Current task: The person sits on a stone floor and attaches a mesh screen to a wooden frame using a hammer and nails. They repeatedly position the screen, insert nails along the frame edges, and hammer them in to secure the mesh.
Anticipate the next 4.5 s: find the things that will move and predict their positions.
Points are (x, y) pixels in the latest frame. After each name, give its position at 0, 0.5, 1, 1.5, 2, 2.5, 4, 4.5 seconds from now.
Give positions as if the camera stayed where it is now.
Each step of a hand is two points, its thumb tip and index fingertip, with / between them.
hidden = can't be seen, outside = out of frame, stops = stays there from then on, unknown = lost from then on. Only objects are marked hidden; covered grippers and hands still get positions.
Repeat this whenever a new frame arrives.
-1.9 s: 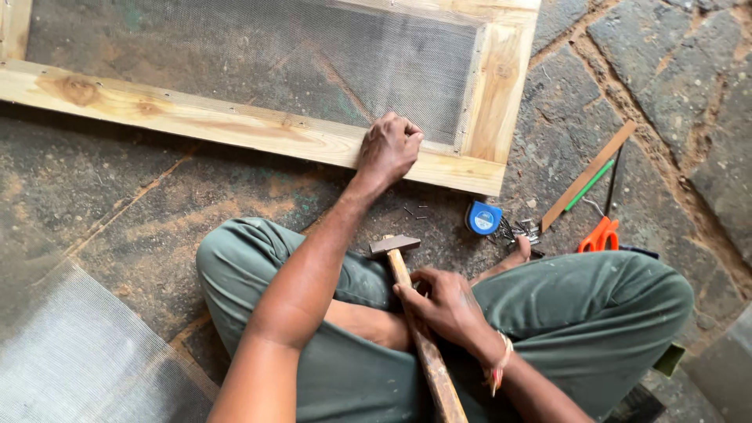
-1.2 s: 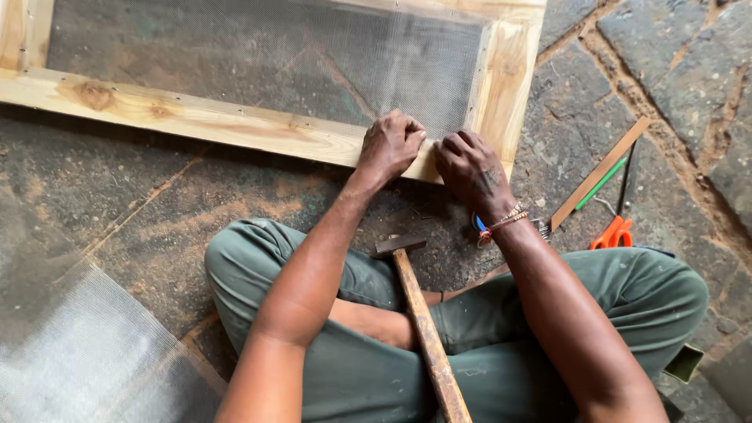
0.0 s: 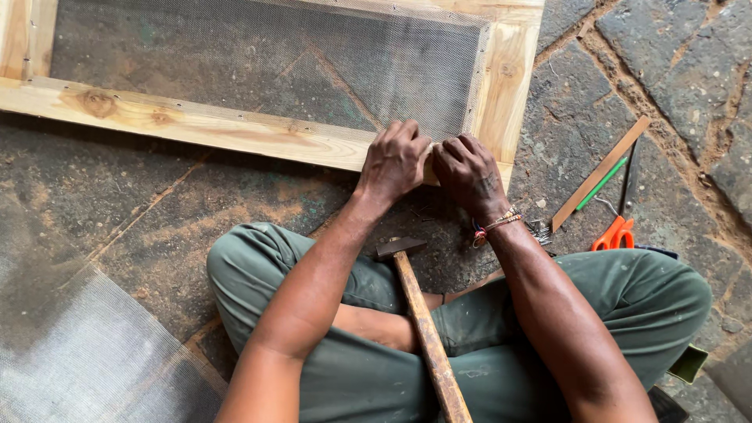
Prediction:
left hand: (421, 145)/(422, 145) (419, 127)/(417, 127) (423, 123)/(422, 119) (409, 194)/(413, 197) (422, 201)/(427, 194) (416, 194)/(420, 190) (425, 198)/(431, 192) (428, 182)/(428, 182)
right hand: (436, 158)/(437, 151) (439, 155)/(440, 148) (441, 152)/(441, 141) (443, 143)/(446, 135) (454, 135)/(457, 131) (447, 132)/(451, 128) (450, 134)/(456, 132) (456, 132)/(462, 129)

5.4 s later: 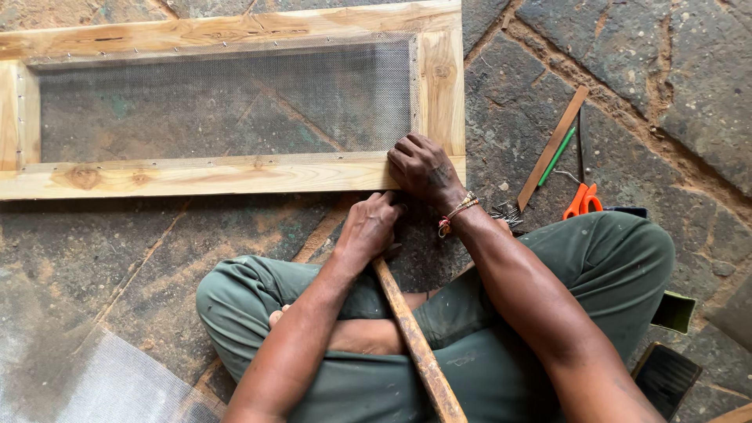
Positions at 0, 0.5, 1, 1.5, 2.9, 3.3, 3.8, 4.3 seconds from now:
left hand: (387, 221)/(398, 214) (393, 227)/(414, 216) (394, 247)/(412, 224) (386, 225)/(388, 222) (244, 249)/(243, 237) (270, 259)/(266, 247) (272, 283)/(267, 270) (320, 219)/(315, 200)
right hand: (391, 162)/(396, 160) (396, 167)/(399, 165) (385, 166)/(394, 166) (386, 164)/(394, 164) (422, 204)/(412, 201) (402, 212)/(404, 206) (403, 204)/(405, 201) (396, 209)/(394, 200)

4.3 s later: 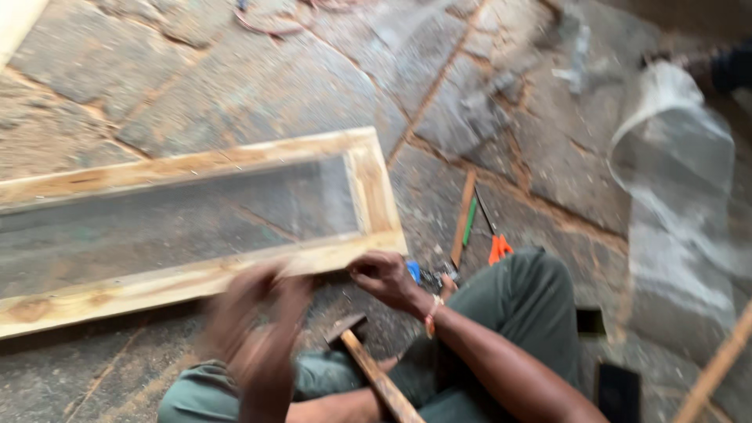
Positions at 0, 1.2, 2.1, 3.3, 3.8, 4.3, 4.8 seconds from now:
hammer with wooden handle: (376, 374) (376, 374) (376, 374) (376, 374) (390, 372) (354, 267) (338, 266)
left hand: (293, 282)/(286, 269) (334, 240)/(332, 242) (333, 248)/(331, 251) (337, 245)/(333, 242) (340, 247)/(336, 246) stops
right hand: (355, 277)/(351, 269) (352, 255)/(347, 244) (347, 260)/(343, 250) (353, 255)/(348, 247) (380, 385)/(380, 367) (382, 275)/(375, 234) (376, 275)/(361, 247)

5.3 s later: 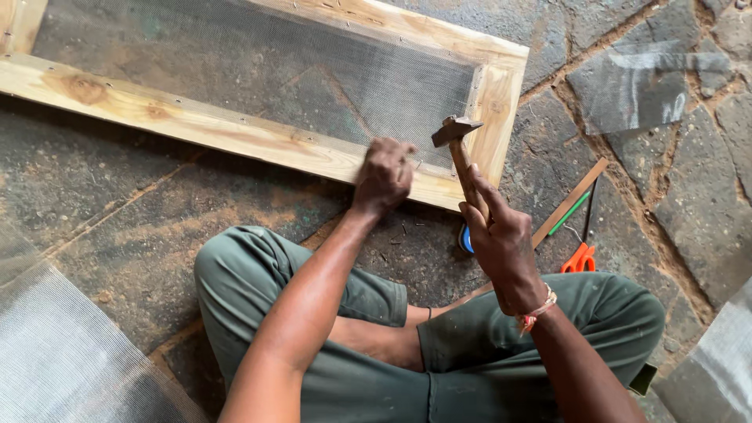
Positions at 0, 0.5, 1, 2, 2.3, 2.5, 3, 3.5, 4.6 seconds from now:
hammer with wooden handle: (474, 194) (470, 192) (483, 186) (509, 156) (502, 159) (486, 180) (476, 180) (460, 191) (433, 303)
wooden frame with mesh screen: (259, 75) (259, 75) (259, 75) (259, 75) (259, 75) (259, 75) (259, 75) (259, 75) (316, 79)
left hand: (405, 155)/(406, 149) (378, 135)/(375, 118) (381, 138)/(377, 121) (383, 135)/(379, 116) (381, 134)/(378, 118) (379, 132)/(376, 116) (374, 129)/(370, 112) (369, 129)/(366, 111) (110, 93)/(107, 79)
right hand: (462, 205)/(475, 167) (462, 207)/(467, 169) (469, 204)/(469, 167) (482, 172)/(474, 140) (484, 176)/(471, 145) (477, 199)/(470, 164) (476, 197)/(467, 167) (463, 215)/(449, 180) (486, 211)/(506, 188)

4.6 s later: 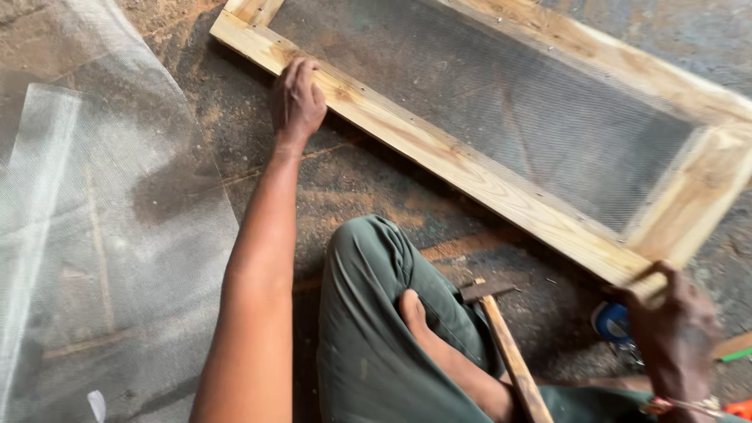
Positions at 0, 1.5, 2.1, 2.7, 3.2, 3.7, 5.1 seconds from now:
wooden frame with mesh screen: (482, 108) (467, 120) (460, 145) stops
small metal nail: hidden hidden hidden hidden (551, 270) (543, 254) (519, 202)
left hand: (307, 78)/(310, 67) (233, 125)/(189, 98) (533, 211)/(522, 184) (517, 220)/(510, 208) (545, 269)/(543, 263) (537, 243)/(531, 240) (514, 196)/(512, 196)
right hand: (616, 293)/(653, 279) (655, 276)/(706, 265) (542, 267)/(543, 254) (541, 270)/(544, 261) (552, 276)/(563, 271) (553, 268)/(565, 256) (536, 224)/(536, 221)

